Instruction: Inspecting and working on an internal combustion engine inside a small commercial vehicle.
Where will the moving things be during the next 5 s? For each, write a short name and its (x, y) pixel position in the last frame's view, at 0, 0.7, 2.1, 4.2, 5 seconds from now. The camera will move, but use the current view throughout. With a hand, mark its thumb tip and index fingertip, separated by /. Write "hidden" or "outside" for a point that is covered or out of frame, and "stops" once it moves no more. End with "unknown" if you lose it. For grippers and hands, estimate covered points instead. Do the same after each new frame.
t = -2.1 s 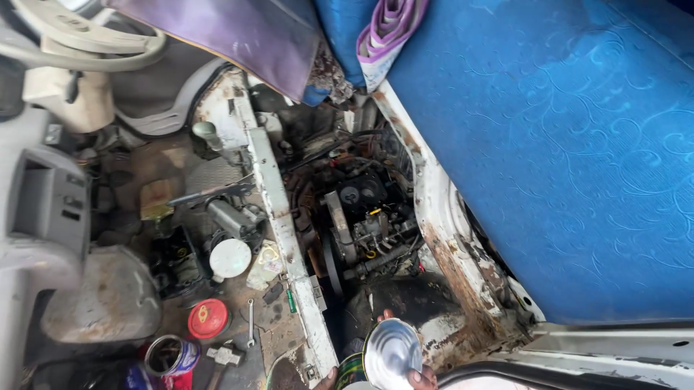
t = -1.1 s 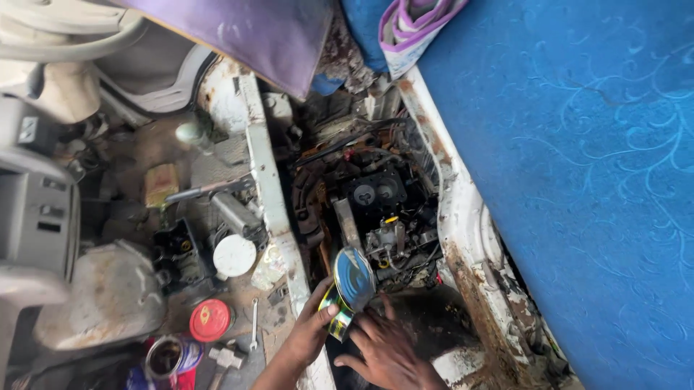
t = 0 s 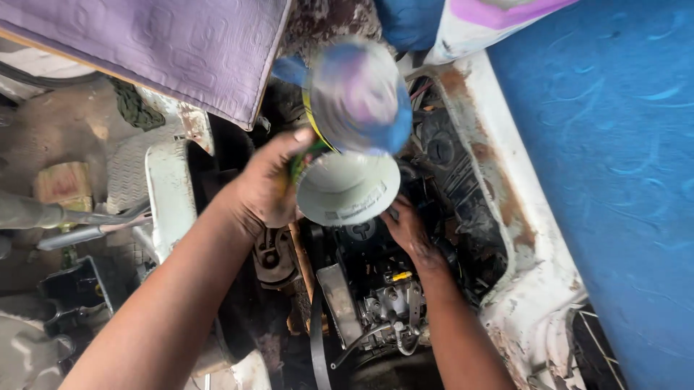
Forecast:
open tin can with attached lid: (345, 157) (350, 148) (348, 149) outside outside
left hand: (302, 129)/(348, 141) (305, 118)/(352, 127) (308, 121)/(352, 123) outside outside
right hand: (378, 213)/(379, 200) (369, 236)/(379, 200) (378, 225)/(387, 222) unknown

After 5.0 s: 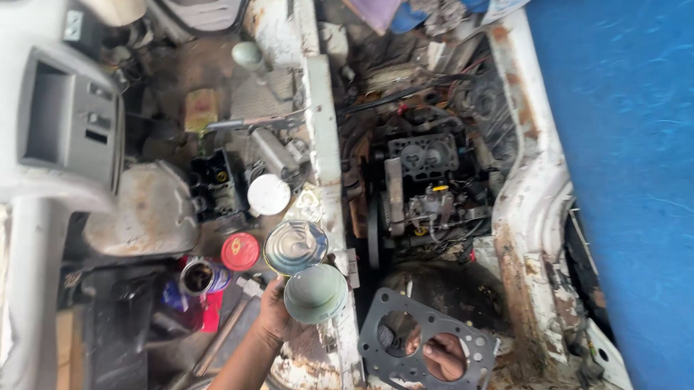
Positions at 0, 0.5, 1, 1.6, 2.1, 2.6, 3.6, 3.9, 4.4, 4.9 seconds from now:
open tin can with attached lid: (308, 280) (299, 292) (283, 317) (317, 305) (298, 248) (265, 252) (272, 258) (263, 260) (259, 262) (259, 264)
black cylinder head gasket: hidden (397, 353) (392, 365) (399, 330) (362, 272) (322, 273) (328, 269) (321, 273) stops
left hand: (283, 273)/(319, 272) (275, 289)/(303, 286) (254, 308)/(306, 302) (294, 314)/(323, 293) (275, 254)/(296, 235) (243, 257)/(266, 242) (252, 266)/(274, 253) (241, 267)/(263, 252) stops

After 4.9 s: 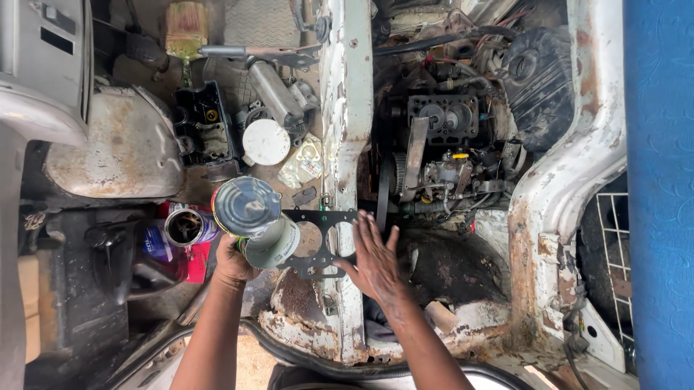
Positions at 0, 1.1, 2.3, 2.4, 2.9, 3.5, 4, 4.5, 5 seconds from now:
open tin can with attached lid: (259, 227) (259, 231) (253, 246) (249, 248) (249, 246) (253, 250) (255, 246) (252, 249) (256, 253)
black cylinder head gasket: (325, 242) (326, 245) (337, 245) (338, 246) (340, 242) (340, 242) (336, 245) (334, 247) (333, 251)
left hand: (236, 231)/(257, 215) (234, 235)/(260, 217) (229, 242)/(266, 226) (230, 242)/(269, 227) (228, 241)/(267, 228) (228, 246)/(266, 232) stops
right hand: (332, 262)/(355, 219) (358, 320)/(354, 288) (307, 309)/(313, 263) (299, 311)/(306, 258) (299, 279)/(305, 232) (302, 280)/(304, 234) (326, 333)/(325, 289) (318, 315)/(333, 264) (335, 314)/(349, 270)

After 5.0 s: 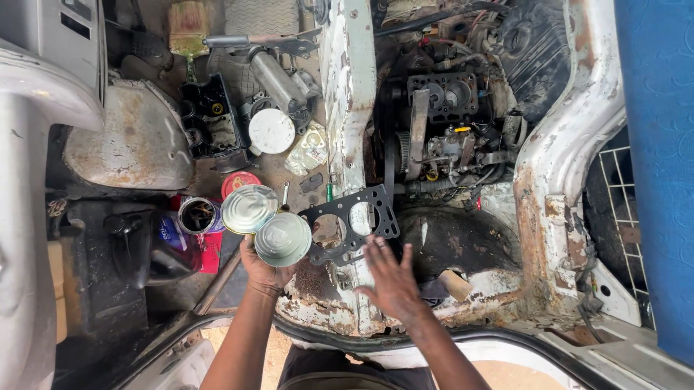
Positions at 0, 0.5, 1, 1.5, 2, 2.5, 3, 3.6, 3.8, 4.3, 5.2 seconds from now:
open tin can with attached lid: (273, 230) (271, 229) (277, 233) (284, 239) stops
black cylinder head gasket: (347, 224) (344, 225) (349, 219) (352, 227) (354, 235) (354, 235) (352, 238) stops
left hand: (246, 228)/(281, 213) (245, 233)/(278, 214) (264, 244)/(284, 222) (270, 246)/(286, 221) (272, 249)/(293, 232) (273, 248)/(292, 232) (268, 244)/(287, 226) (268, 244)/(286, 224) (267, 246)/(287, 227) (267, 247)/(284, 226) (263, 240)/(280, 221)
right hand: (353, 288)/(364, 245) (367, 295)/(376, 267) (315, 286)/(305, 238) (284, 302)/(293, 247) (304, 298)/(308, 252) (360, 255)/(316, 260) (367, 288)/(374, 261) (347, 294)/(361, 248) (362, 256)/(380, 216) (387, 287)/(390, 247) (340, 257)/(352, 217)

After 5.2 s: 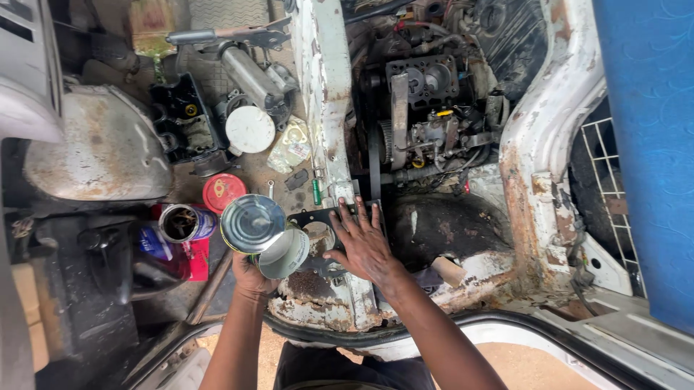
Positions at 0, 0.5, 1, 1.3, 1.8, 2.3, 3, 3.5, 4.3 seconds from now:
open tin can with attached lid: (270, 241) (261, 243) (251, 240) (256, 242) (256, 240) stops
left hand: (245, 244)/(263, 223) (236, 238)/(266, 222) (228, 242)/(265, 220) (231, 243)/(272, 222) (233, 242)/(269, 221) (232, 242)/(267, 221) (231, 243)/(269, 221) (230, 241)/(266, 219) (233, 237)/(269, 218)
right hand: (327, 255)/(337, 213) (310, 271)/(312, 227) (301, 274)/(296, 230) (319, 305)/(311, 262) (315, 314)/(313, 267) (349, 303)/(359, 257) (372, 255)/(370, 240) (340, 312)/(336, 269) (383, 272)/(383, 243)

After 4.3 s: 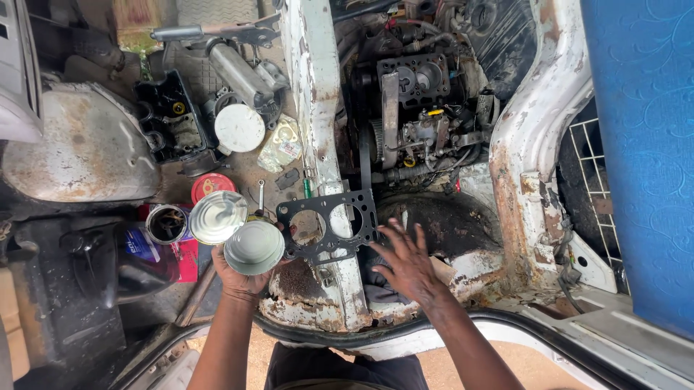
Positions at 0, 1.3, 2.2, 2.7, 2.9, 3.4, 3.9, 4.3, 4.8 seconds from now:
open tin can with attached lid: (245, 237) (347, 172) outside outside outside outside outside outside outside
black cylinder head gasket: (327, 225) (405, 196) (436, 55) (420, 66) (419, 67) (416, 74) (417, 79) stops
left hand: (220, 239)/(257, 219) (321, 146)/(347, 149) outside outside outside outside outside outside outside
right hand: (372, 272)/(372, 244) (418, 235)/(409, 216) (459, 77)/(449, 64) (448, 79)/(432, 70) (452, 73)/(432, 82) (417, 71)/(427, 70) (416, 82)/(421, 81) (416, 80)/(421, 81) (417, 79)/(425, 72)

